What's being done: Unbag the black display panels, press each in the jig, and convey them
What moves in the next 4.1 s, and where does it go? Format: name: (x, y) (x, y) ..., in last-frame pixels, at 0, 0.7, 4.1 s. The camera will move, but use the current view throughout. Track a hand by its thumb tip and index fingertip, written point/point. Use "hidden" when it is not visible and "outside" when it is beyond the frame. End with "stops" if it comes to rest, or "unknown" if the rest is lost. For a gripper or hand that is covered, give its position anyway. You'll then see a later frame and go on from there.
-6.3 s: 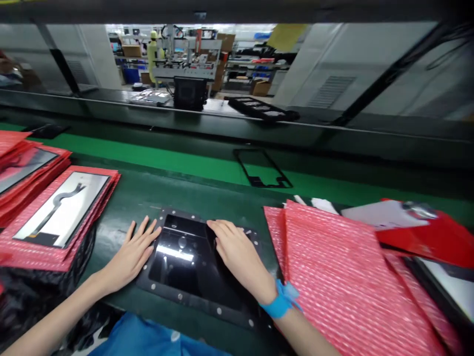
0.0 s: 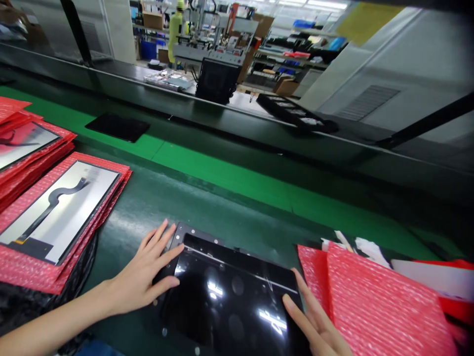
black display panel: (233, 302) (237, 308) (225, 314)
left hand: (171, 276)/(184, 246) (175, 306)/(193, 261) unknown
right hand: (288, 291)/(296, 271) (286, 300)/(292, 289) (304, 296)/(291, 273)

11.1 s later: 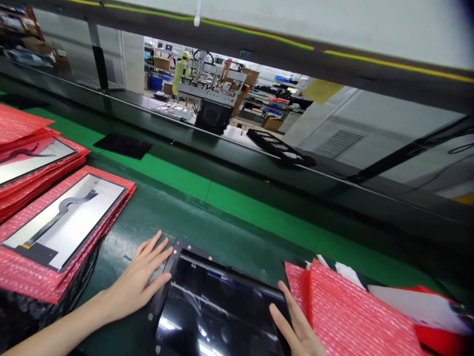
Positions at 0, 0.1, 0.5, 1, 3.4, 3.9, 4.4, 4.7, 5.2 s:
black display panel: (222, 314) (224, 316) (227, 323) (229, 326) (186, 286) (217, 307) (210, 319) (206, 316) (216, 324)
left hand: (165, 275)/(176, 248) (165, 279)/(179, 254) (166, 288)/(186, 271) (166, 318)/(186, 273) (167, 341)/(186, 271) (143, 324)/(177, 276) (154, 317)/(170, 280) (148, 312)/(167, 274) (156, 335)/(171, 272)
right hand: (274, 302)/(284, 281) (274, 301)/(284, 281) (272, 306)/(286, 285) (273, 311)/(278, 295) unknown

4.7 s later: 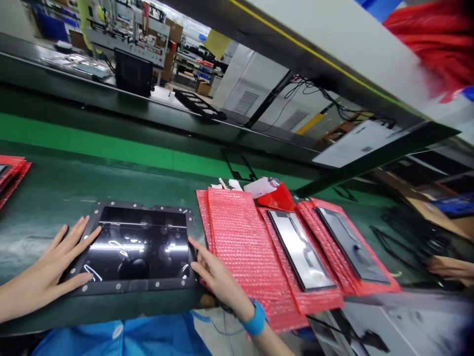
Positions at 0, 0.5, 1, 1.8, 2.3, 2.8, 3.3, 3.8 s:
black display panel: (137, 245) (135, 243) (137, 242) (136, 246) (136, 243) (125, 246) (130, 245) (138, 242)
left hand: (84, 270)/(96, 232) (92, 279)/(94, 227) (91, 278)/(92, 230) (99, 272)/(96, 231) (99, 273)/(94, 229) (99, 285)/(89, 231) (96, 255)/(100, 232) (79, 230)/(103, 224)
right hand: (195, 262)/(190, 238) (173, 219)/(159, 206) (191, 229)/(188, 214) (186, 276)/(197, 226) (186, 234)/(190, 217) (163, 211)/(149, 200) (177, 205)/(176, 191) (190, 209)/(191, 207)

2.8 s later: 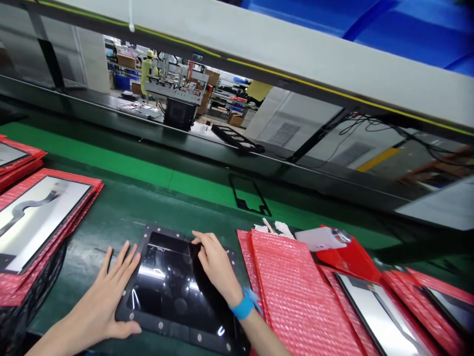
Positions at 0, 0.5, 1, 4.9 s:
black display panel: (178, 284) (187, 285) (197, 285) (122, 153)
black display panel: (381, 321) (381, 321) (381, 321) (193, 264)
left hand: (138, 316)/(141, 255) (140, 281)/(147, 258) (138, 254)/(153, 251) (146, 272)/(159, 248)
right hand: (205, 248)/(192, 233) (224, 247)/(222, 230) (236, 253)/(235, 249) unknown

